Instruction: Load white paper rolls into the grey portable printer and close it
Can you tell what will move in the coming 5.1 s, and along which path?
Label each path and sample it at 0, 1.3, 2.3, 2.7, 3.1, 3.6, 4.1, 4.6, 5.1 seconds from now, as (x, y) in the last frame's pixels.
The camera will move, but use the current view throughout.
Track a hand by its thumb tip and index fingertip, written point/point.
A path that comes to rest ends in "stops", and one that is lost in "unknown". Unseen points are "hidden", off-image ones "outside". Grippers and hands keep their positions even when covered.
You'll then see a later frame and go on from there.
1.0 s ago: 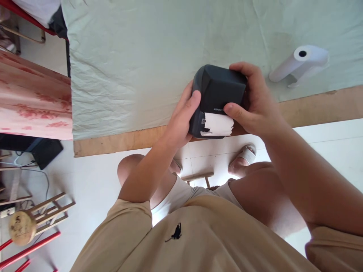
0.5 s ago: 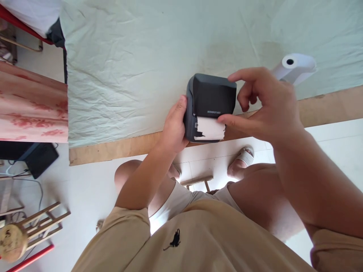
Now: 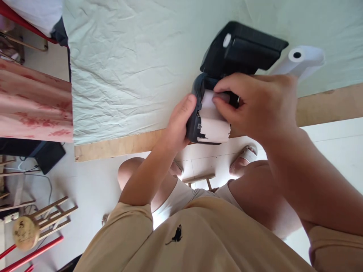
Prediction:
white paper roll with wide black core: (213, 108) (246, 82) stops
white paper roll with narrow core: (292, 63) (292, 63) (279, 67) (278, 70) (339, 27) (218, 99) (213, 110) hidden hidden
left hand: (196, 83)/(211, 97) (196, 87)/(203, 94) (194, 82)/(205, 93) (192, 88)/(203, 96) (196, 89)/(203, 95) (202, 92)/(203, 97) (217, 119)/(202, 95) (217, 102)/(204, 95) (218, 100)/(208, 97)
right hand: (222, 98)/(218, 93) (251, 87)/(263, 58) (263, 85)/(271, 53) (266, 89)/(271, 49) (269, 72)/outside (230, 100)/(224, 106) (245, 87)/(248, 56) (216, 103)/(242, 122) (218, 110)/(242, 118)

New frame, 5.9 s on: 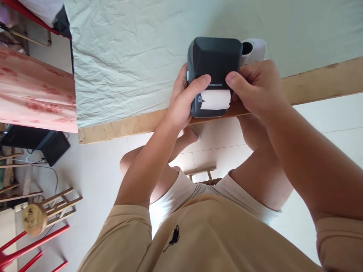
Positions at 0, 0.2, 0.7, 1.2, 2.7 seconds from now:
left hand: (214, 67)/(208, 67) (212, 71)/(206, 68) (208, 66)/(205, 65) (206, 68)/(206, 65) (191, 62)/(209, 64)

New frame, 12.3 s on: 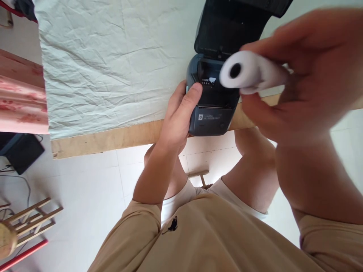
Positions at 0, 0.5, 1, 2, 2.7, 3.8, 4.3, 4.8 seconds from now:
grey portable printer: (213, 89) (212, 88) (212, 92) (220, 99) (223, 99) (223, 98) (214, 90) (218, 88)
left hand: (198, 60)/(207, 83) (209, 95)/(202, 77) (212, 109)/(201, 77) (226, 96)/(216, 90) (223, 80)/(218, 76) (221, 75)/(216, 81) (185, 75)/(200, 93) (196, 63)/(209, 76)

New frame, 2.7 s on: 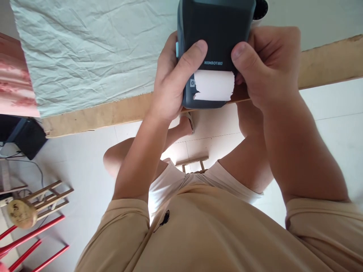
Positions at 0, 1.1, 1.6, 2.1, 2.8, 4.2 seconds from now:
grey portable printer: (214, 49) (214, 50) (204, 40) (210, 41) (203, 35) (203, 39)
white paper roll with wide black core: (260, 10) (260, 10) (260, 10) (260, 10) (260, 10) (249, 39)
white paper roll with narrow core: hidden hidden hidden (211, 50) hidden outside
left hand: (207, 1)/(209, 21) (207, 2)/(207, 31) (163, 14)/(188, 49) outside/(201, 29) outside/(200, 32) outside/(194, 41)
right hand: (228, 46)/(246, 74) (233, 41)/(255, 65) (214, 65)/(242, 75) outside/(290, 17) unknown

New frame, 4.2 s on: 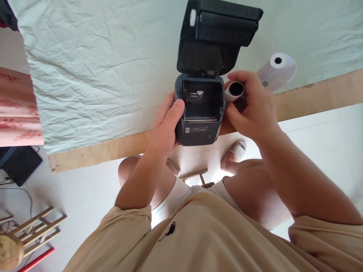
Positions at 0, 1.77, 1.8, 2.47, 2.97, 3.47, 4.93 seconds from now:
white paper roll with wide black core: (234, 91) (201, 108) (201, 109) (203, 115) hidden hidden (251, 84)
left hand: (177, 82)/(192, 99) (175, 90)/(194, 95) (179, 93)/(194, 95) (202, 122)/(191, 94) (191, 108)/(193, 94) (157, 90)/(182, 100) (183, 96)/(186, 93)
right hand: (225, 105)/(222, 83) (209, 116)/(209, 124) (205, 121)/(207, 126) (253, 97)/(257, 41) (209, 115)/(209, 76) (210, 117)/(219, 74) (225, 91)/(234, 83)

